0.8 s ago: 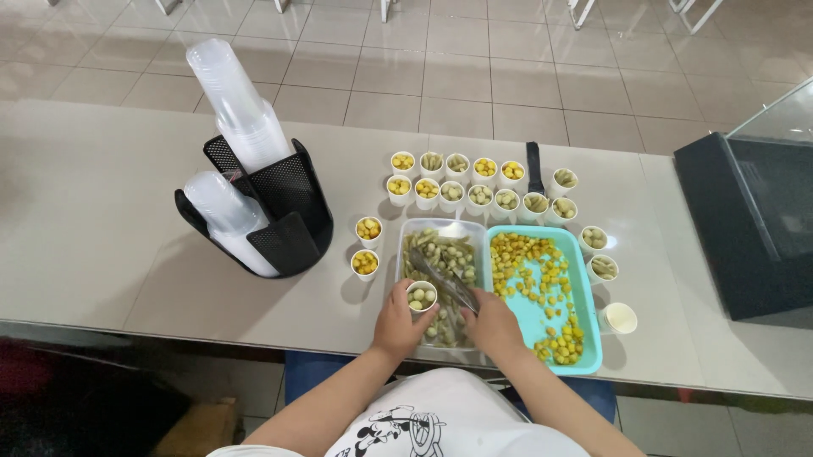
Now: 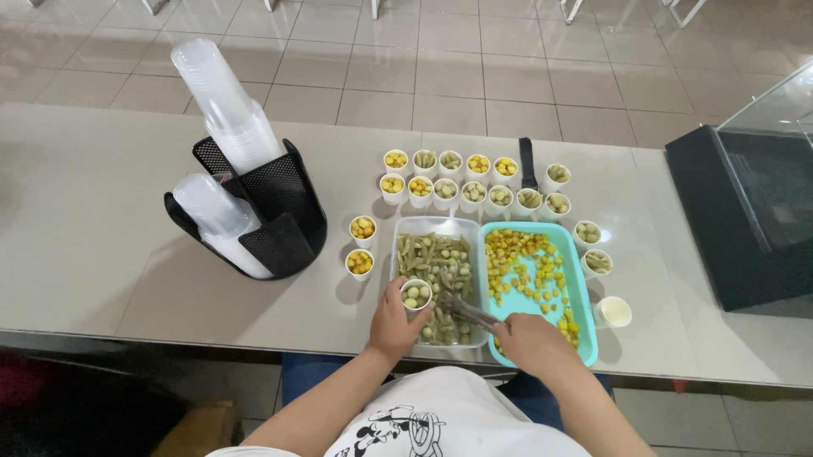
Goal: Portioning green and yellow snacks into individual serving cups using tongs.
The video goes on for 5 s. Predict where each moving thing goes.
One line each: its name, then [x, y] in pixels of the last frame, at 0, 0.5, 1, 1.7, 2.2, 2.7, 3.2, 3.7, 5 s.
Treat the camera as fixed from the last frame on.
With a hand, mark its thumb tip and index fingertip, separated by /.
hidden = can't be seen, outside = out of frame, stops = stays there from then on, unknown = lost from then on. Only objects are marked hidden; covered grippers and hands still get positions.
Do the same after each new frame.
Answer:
metal tongs: [474, 314] [437, 283] [476, 273] [479, 297] [487, 286] [436, 300] [455, 293] [480, 273] [452, 275]
right hand: [495, 325]/[509, 339] [457, 314]/[467, 295] [495, 304]/[500, 282] [513, 322]/[511, 300] [518, 310]/[521, 312] [452, 320]/[453, 335] [475, 308]/[471, 321] [498, 298]/[490, 311] [471, 310]/[476, 287]

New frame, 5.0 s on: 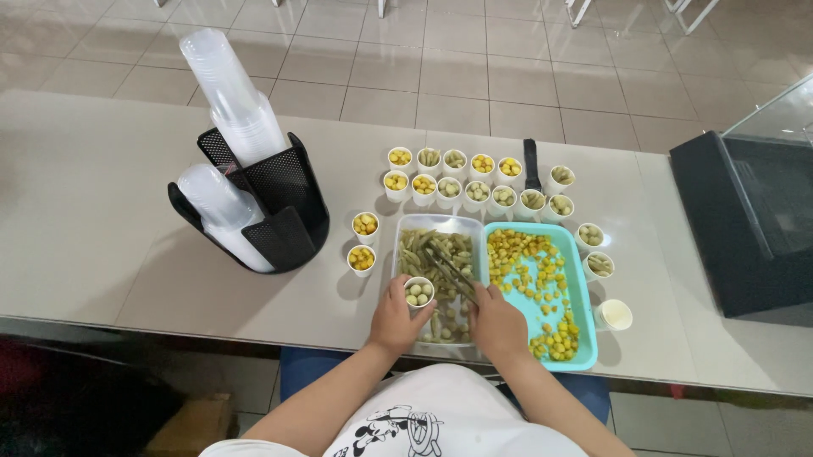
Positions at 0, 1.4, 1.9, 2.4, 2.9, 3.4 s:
metal tongs: [453, 273] [474, 289] [472, 289] [475, 302] [466, 300] [468, 303]
right hand: [472, 308]/[477, 285] [504, 321]/[506, 294] [501, 324]/[508, 296] [483, 323]/[495, 293] [476, 334]/[492, 292] [465, 336]/[491, 289]

